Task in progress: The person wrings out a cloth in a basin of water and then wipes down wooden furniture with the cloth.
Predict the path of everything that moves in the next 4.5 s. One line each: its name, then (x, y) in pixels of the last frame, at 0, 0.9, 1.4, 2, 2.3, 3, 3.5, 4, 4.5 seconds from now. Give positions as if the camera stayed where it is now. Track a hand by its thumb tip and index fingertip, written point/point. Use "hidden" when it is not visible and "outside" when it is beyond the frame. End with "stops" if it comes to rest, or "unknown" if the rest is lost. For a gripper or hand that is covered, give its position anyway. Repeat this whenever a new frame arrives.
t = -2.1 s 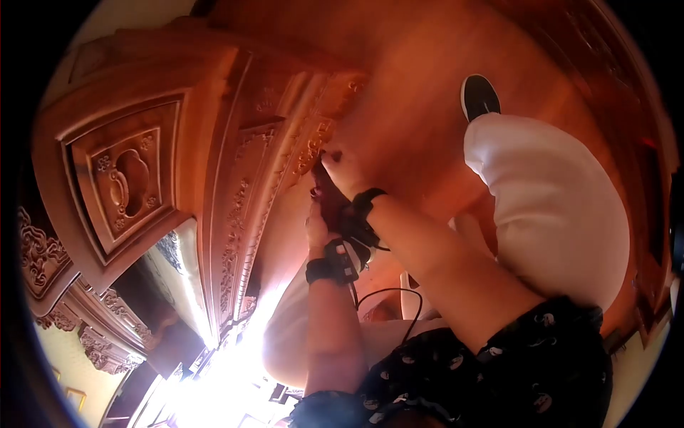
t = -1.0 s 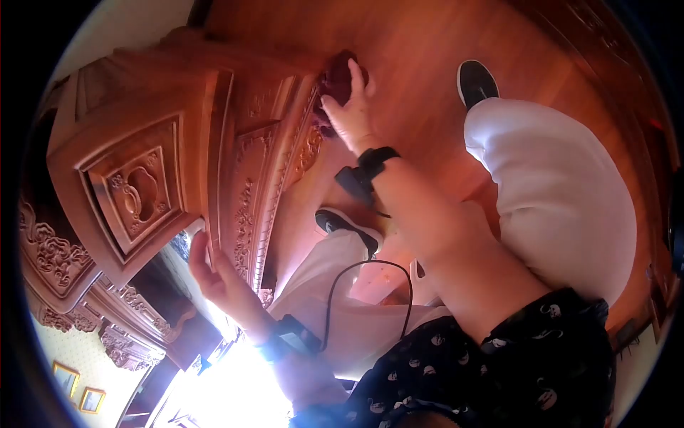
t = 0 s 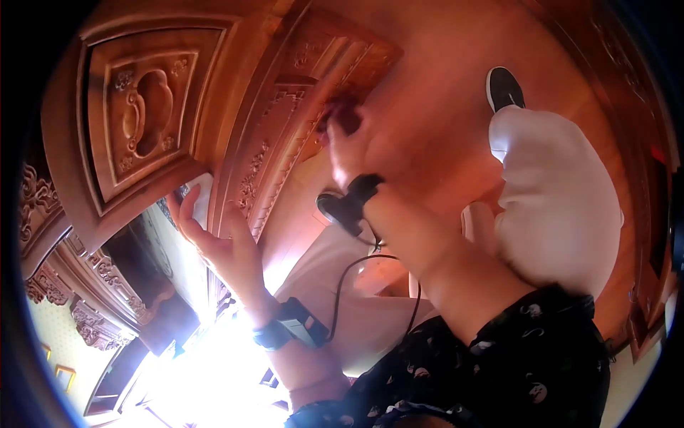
dark maroon cloth: (341, 118) (401, 63) (367, 110) (373, 35) (309, 117) (366, 64) (357, 86) (396, 66) (406, 60)
left hand: (228, 205)/(196, 188) (253, 180)/(209, 162) (255, 196)/(205, 174) (206, 150)/(181, 161) (202, 160)/(189, 168) (201, 156)/(200, 162) stops
right hand: (329, 119)/(348, 111) (403, 61)/(405, 58) (374, 95)/(372, 97) (361, 58)/(374, 34) (314, 143)/(306, 119) (358, 88)/(354, 65) (351, 95)/(340, 93) (390, 77)/(375, 61) (385, 67)/(372, 48)

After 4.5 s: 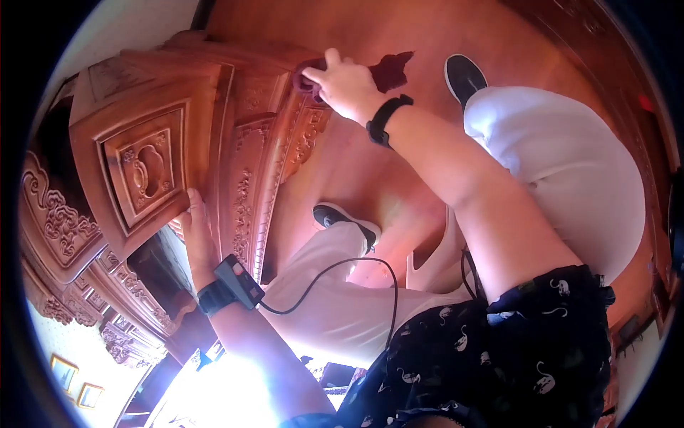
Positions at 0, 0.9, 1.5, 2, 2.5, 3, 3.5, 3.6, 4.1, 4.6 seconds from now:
dark maroon cloth: (342, 78) (343, 105) (287, 163) (303, 120) (322, 104) (318, 98) (318, 66) (311, 73) (301, 119) (276, 158)
right hand: (325, 90)/(310, 76) (307, 118)/(304, 108) (293, 172)/(287, 165) (307, 131)/(291, 119) (318, 119)/(299, 106) (318, 106)/(294, 100) (319, 67)/(306, 50) (307, 64)/(295, 50) (309, 125)/(305, 104) (287, 172)/(278, 159)

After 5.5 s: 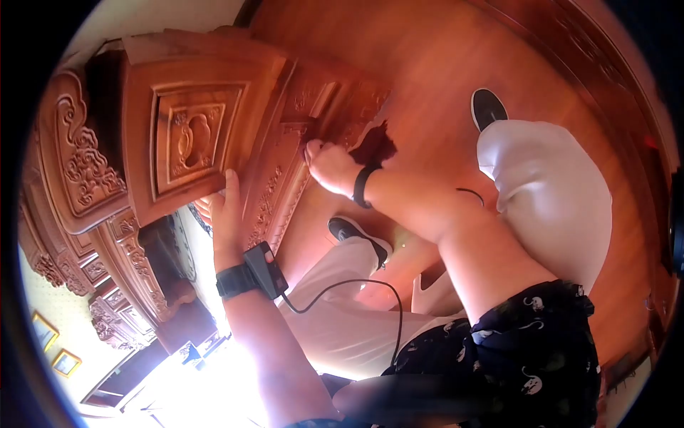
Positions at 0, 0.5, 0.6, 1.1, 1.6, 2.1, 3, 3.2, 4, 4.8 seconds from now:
dark maroon cloth: (347, 148) (349, 128) (355, 113) (292, 153) (310, 143) (270, 209) (258, 233) (262, 229) (314, 82) (338, 118)
left hand: (232, 169)/(233, 175) (229, 174)/(222, 176) (229, 174)/(226, 176) (214, 198)/(214, 186) (220, 230)/(223, 219) (214, 225)/(218, 220) (212, 255)/(212, 246) (211, 252)/(212, 244) (209, 243)/(214, 240) (311, 148)/(305, 135)
right hand: (321, 168)/(320, 157) (338, 137)/(331, 134) (353, 123)/(349, 114) (286, 160)/(294, 130) (305, 149)/(312, 128) (274, 217)/(267, 200) (255, 234)/(259, 217) (257, 231)/(258, 220) (313, 91)/(325, 73) (354, 92)/(331, 107)

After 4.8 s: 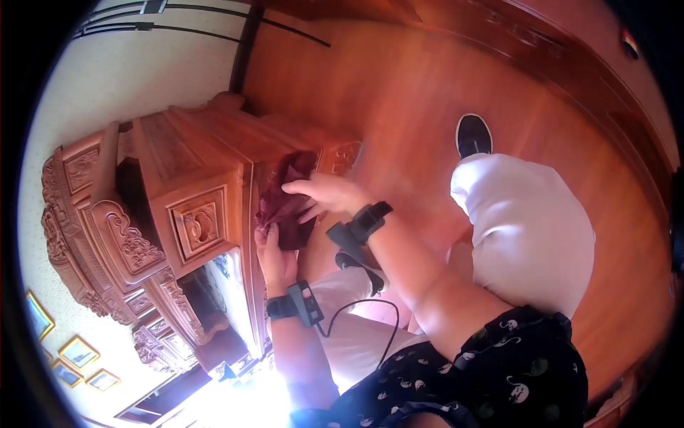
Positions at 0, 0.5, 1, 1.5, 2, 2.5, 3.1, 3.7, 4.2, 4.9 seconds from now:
dark maroon cloth: (286, 200) (298, 177) (321, 165) (313, 135) (282, 115) (298, 123) (296, 123) (277, 111) (270, 113) (280, 111)
left hand: (273, 224)/(270, 213) (270, 181)/(264, 168) (257, 191)/(244, 171) (184, 234)/(155, 250) (196, 207)/(159, 235) (205, 216)/(167, 250) (201, 206)/(158, 240) stops
right hand: (285, 186)/(281, 191) (317, 146)/(341, 115) (316, 141)/(318, 138) (308, 150)/(303, 139) (279, 120)/(269, 120) (307, 130)/(291, 130) (306, 128)/(291, 127) (282, 113)/(272, 115) (273, 109)/(264, 111) (287, 110)/(275, 112)

